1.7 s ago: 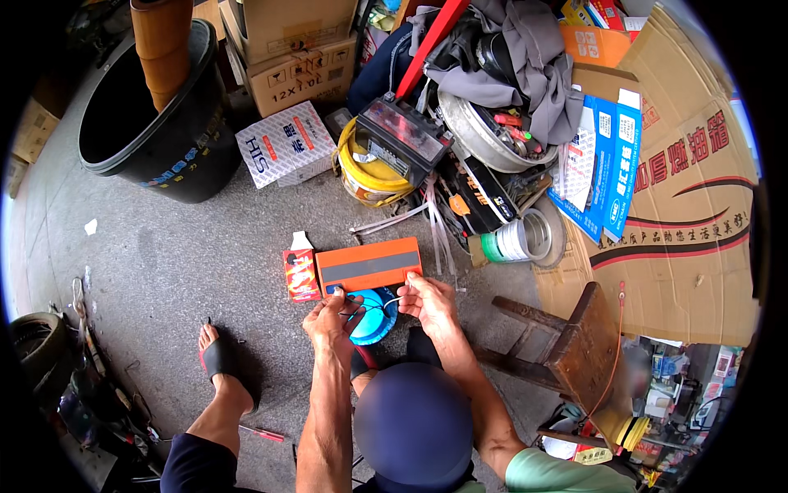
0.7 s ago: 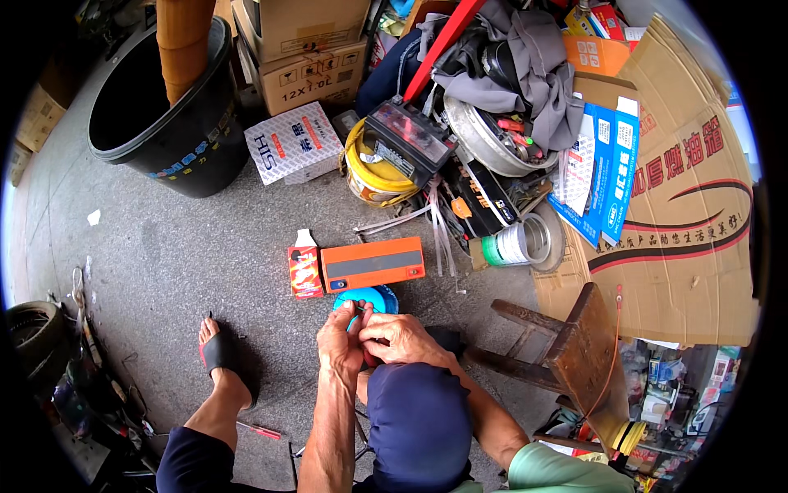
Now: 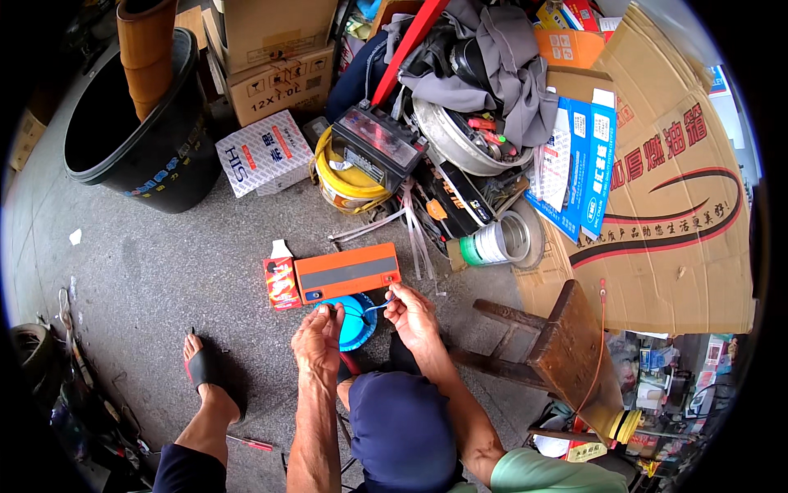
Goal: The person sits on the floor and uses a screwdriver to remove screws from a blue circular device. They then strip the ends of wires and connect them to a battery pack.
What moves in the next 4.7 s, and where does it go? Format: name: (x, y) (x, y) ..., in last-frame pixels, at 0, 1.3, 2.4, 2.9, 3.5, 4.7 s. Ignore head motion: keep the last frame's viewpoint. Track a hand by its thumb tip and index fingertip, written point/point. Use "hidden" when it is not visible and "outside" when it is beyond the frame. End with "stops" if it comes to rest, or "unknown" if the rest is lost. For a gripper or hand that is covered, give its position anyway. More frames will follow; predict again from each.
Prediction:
left hand: (322, 309)/(324, 306) (319, 299)/(321, 300) (321, 299)/(323, 304) (321, 297)/(323, 299) (360, 326)/(363, 331) (320, 332)/(326, 330)
right hand: (399, 285)/(393, 285) (392, 279)/(390, 287) (393, 280)/(390, 289) (394, 280)/(391, 289) (404, 292)/(397, 300) (393, 290)/(387, 291)

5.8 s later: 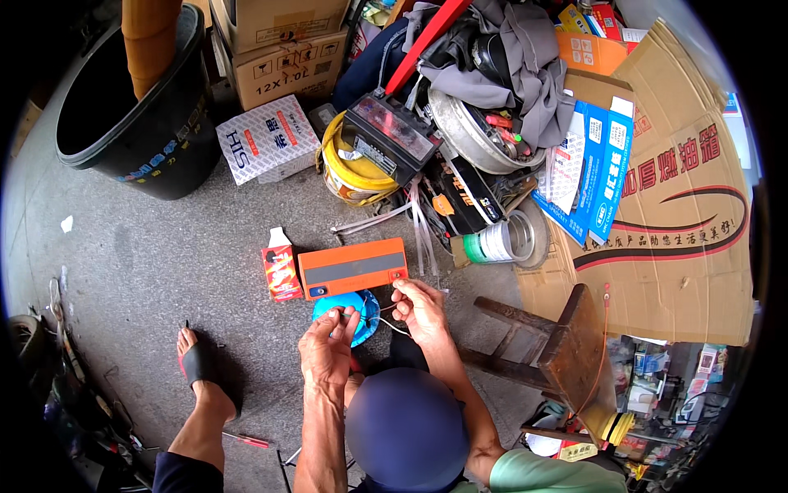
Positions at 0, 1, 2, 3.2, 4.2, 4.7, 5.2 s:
round blue LED lamp with wires: (348, 317) (348, 318) (353, 316) (352, 318) outside outside outside
left hand: (332, 314)/(336, 311) (327, 300)/(331, 296) (327, 295)/(328, 293) (329, 306)/(330, 304) unknown

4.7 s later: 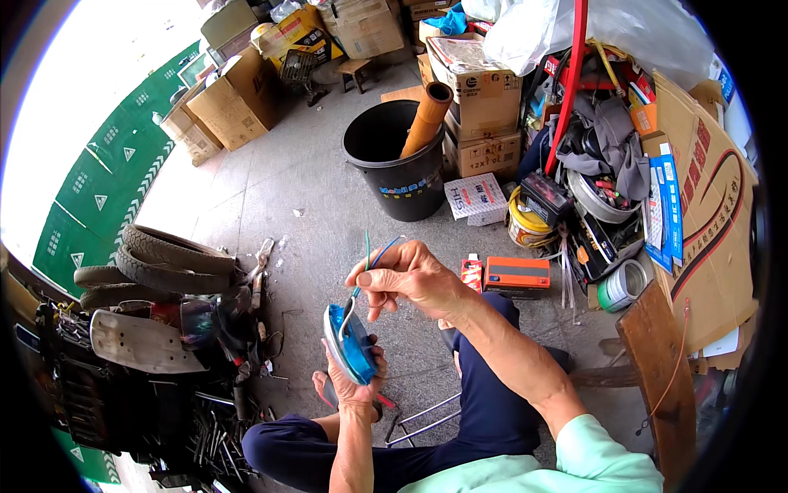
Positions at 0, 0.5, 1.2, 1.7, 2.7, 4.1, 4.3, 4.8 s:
round blue LED lamp with wires: (350, 345) (320, 336) (338, 348) (332, 357) (311, 363) (320, 374) (327, 378) (317, 381)
left hand: (326, 343)/(360, 333) (293, 336)/(318, 324) (308, 341)/(328, 341) (314, 346)/(333, 340) (269, 360)/(321, 343) (280, 392)/(327, 348) (292, 393)/(340, 361) (269, 382)/(320, 357)
right hand: (364, 279)/(352, 285) (351, 286)/(340, 302) (342, 333)/(342, 321) (341, 359)/(341, 344) (335, 403)/(320, 375) (352, 414)/(300, 367) (355, 417)/(302, 391) (334, 391)/(320, 338)

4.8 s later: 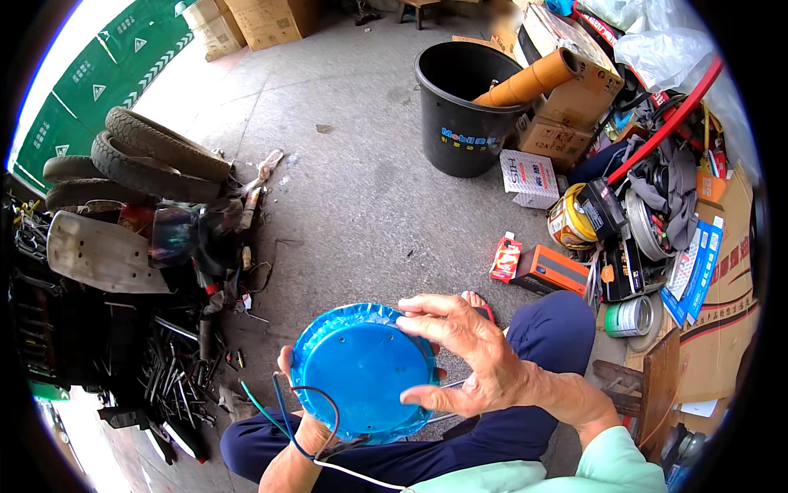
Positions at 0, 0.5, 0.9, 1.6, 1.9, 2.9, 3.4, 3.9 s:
round blue LED lamp with wires: (363, 372) (373, 381) (383, 384) (345, 344) (345, 345) (403, 352) (385, 348) (393, 349)
left hand: (275, 355)/(349, 325) (277, 366)/(375, 332) (311, 392)/(396, 331) (263, 347)/(329, 309) (252, 347)/(309, 313) (395, 388)/(383, 329) (386, 375)/(373, 335) (390, 376)/(372, 336)
right hand: (410, 402)/(406, 323) (428, 345)/(421, 330) (432, 346)/(426, 331) (402, 358)/(409, 349) (414, 352)/(408, 337) (461, 319)/(450, 312) (442, 317)/(438, 329) (427, 334)/(423, 320)

